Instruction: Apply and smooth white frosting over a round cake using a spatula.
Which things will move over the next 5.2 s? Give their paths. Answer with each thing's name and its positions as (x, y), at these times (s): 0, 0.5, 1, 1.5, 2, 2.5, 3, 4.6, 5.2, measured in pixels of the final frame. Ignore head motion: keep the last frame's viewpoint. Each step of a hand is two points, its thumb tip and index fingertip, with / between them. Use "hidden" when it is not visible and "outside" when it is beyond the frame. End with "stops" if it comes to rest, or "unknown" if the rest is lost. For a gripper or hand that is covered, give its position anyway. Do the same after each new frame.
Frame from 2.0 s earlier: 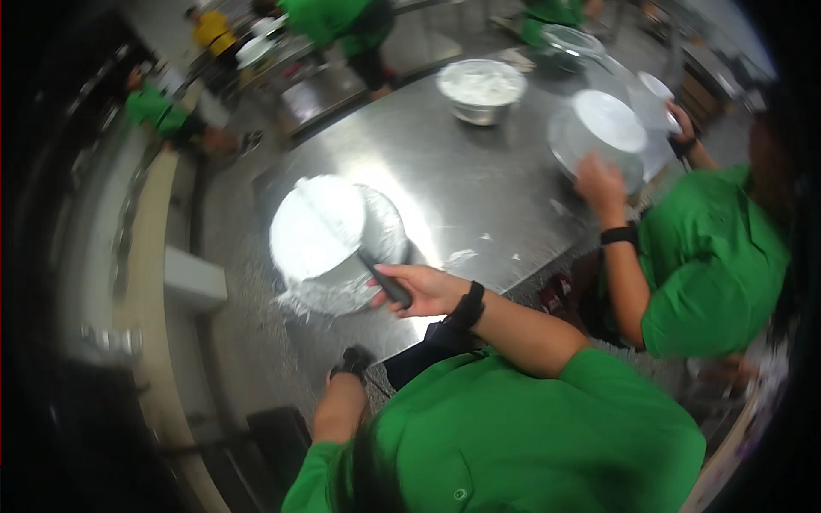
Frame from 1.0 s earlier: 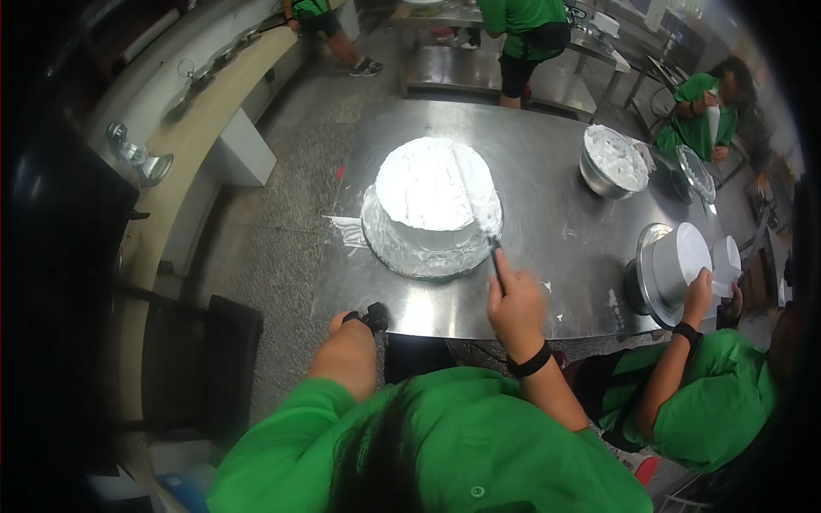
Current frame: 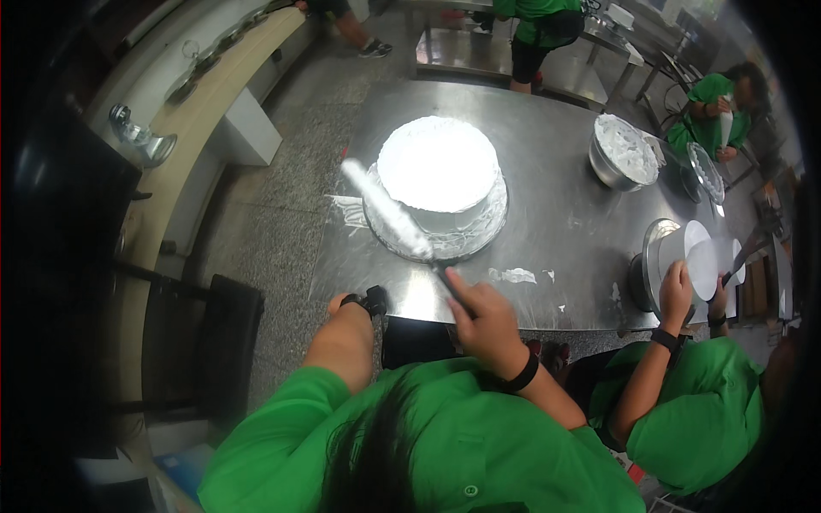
frosting spatula with black handle: (409, 236) (413, 244) (533, 189) (418, 251) (446, 240) (490, 226) (507, 209) (418, 251) (424, 242)
right hand: (449, 305)/(447, 272) (446, 321)/(445, 287) (514, 287)/(532, 252) (457, 324)/(452, 293) (473, 306)/(477, 275) (497, 292)/(505, 262) (513, 280)/(522, 250) (457, 313)/(452, 285) (452, 313)/(452, 281)

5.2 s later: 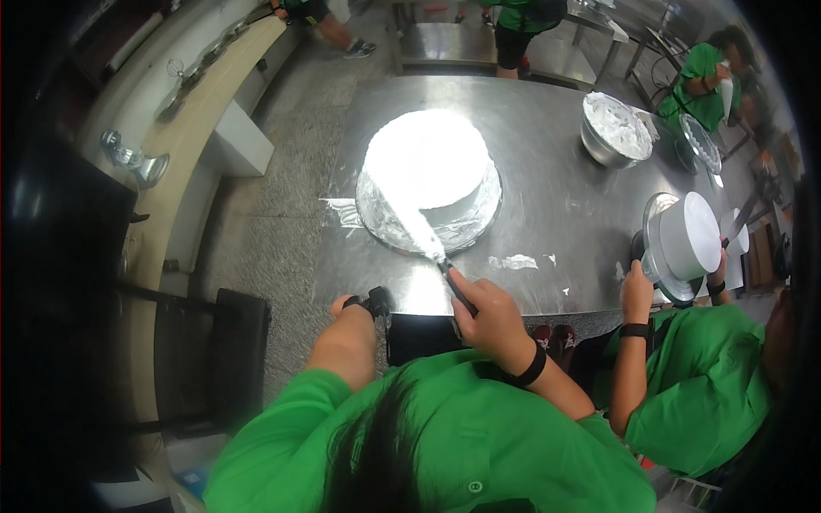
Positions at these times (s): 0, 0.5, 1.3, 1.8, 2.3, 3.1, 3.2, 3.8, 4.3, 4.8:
frosting spatula with black handle: (422, 235) (436, 223) (405, 234) (442, 216) (492, 196) (406, 238) (429, 219) (436, 215) (400, 240) (400, 242)
right hand: (455, 304)/(452, 272) (459, 281)/(459, 252) (446, 297)/(440, 268) (461, 276)/(463, 249) (497, 251)/(500, 223) (447, 297)/(441, 268) (461, 283)/(457, 252) (462, 278)/(461, 247) (447, 302)/(440, 272) (444, 299)/(438, 272)

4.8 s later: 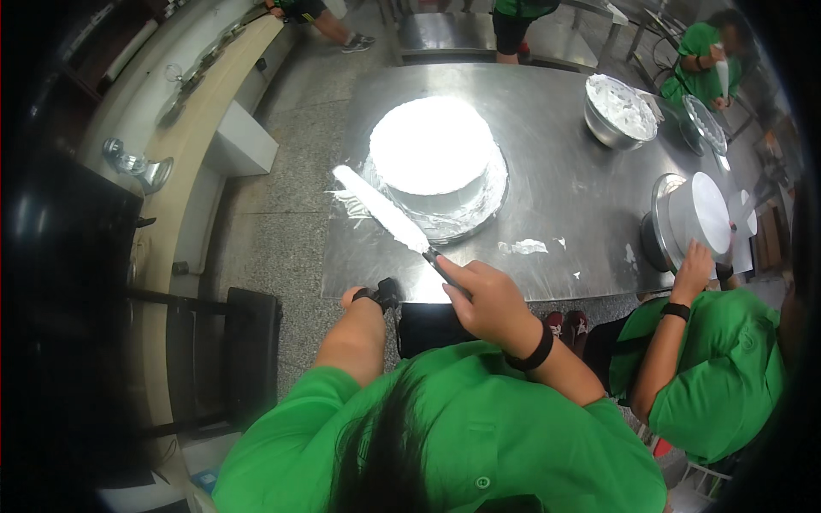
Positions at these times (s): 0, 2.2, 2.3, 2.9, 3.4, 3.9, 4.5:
frosting spatula with black handle: (403, 231) (409, 191) (428, 175) (465, 155) (446, 153) (413, 171) (446, 153)
right hand: (451, 287)/(444, 259) (447, 258)/(443, 231) (459, 243)/(457, 215) (474, 216)/(477, 186) (462, 213)/(463, 186) (444, 233)/(441, 206) (458, 210)/(461, 184)

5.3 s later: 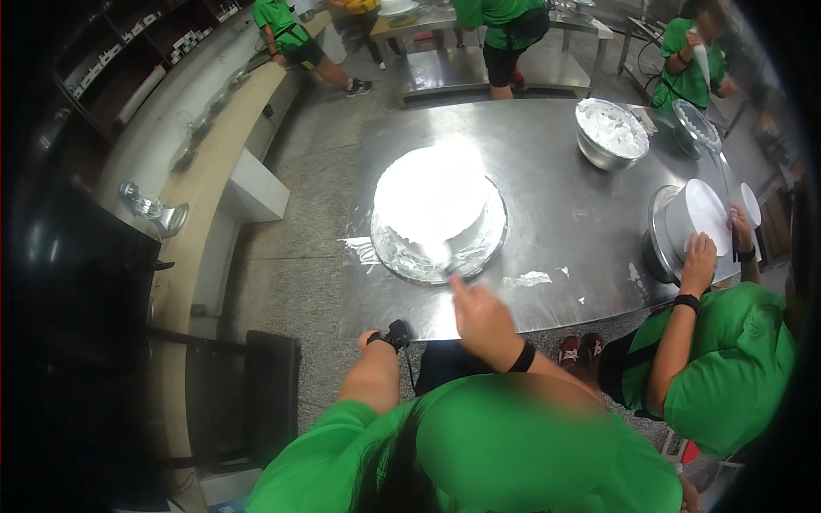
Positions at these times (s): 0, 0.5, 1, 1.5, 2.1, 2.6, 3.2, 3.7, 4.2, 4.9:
frosting spatula with black handle: (436, 249) (482, 223) (493, 230) (428, 247) (472, 215) (489, 215) (464, 229) (437, 246) (489, 206) (444, 225)
left hand: (377, 331)/(378, 333) (369, 358)/(361, 356) (335, 297)/(339, 303) (329, 297)/(337, 299) (335, 293)/(342, 296) (335, 300)/(342, 304) (340, 300)/(347, 304) stops
right hand: (458, 304)/(455, 279) (487, 286)/(490, 260) (494, 294)/(497, 269) (455, 329)/(462, 289) (474, 295)/(481, 302) (484, 281)/(499, 269) (474, 270)/(463, 274) (465, 289)/(449, 299) (498, 275)/(505, 254) (468, 296)/(461, 260)

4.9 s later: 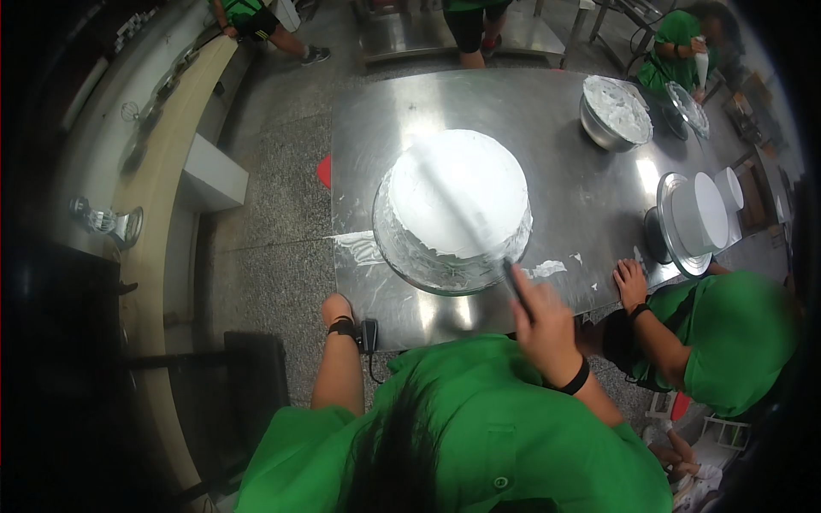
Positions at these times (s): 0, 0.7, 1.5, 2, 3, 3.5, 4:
frosting spatula with black handle: (480, 231) (507, 206) (453, 233) (501, 206) (488, 234) (487, 226) (475, 235)
right hand: (511, 310)/(508, 275) (526, 277)/(531, 245) (489, 305)/(486, 273) (520, 286)/(525, 255) (513, 292)/(492, 280) (503, 308)/(502, 282) (498, 315)/(509, 276)

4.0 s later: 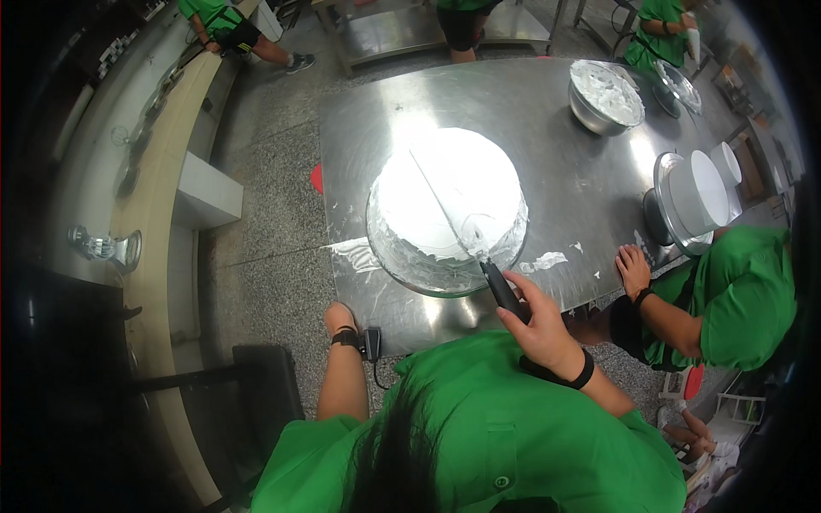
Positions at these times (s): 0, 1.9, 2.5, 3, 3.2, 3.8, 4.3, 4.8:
frosting spatula with black handle: (470, 235) (450, 249) (450, 246) (439, 254) (435, 256) (437, 255) (452, 246) (455, 243)
right hand: (499, 314)/(508, 273) (484, 327)/(491, 293) (479, 329)/(475, 307) (487, 325)/(491, 292) (483, 329)/(488, 293) (483, 328)/(489, 296) (497, 315)/(506, 279) (504, 310)/(509, 282)

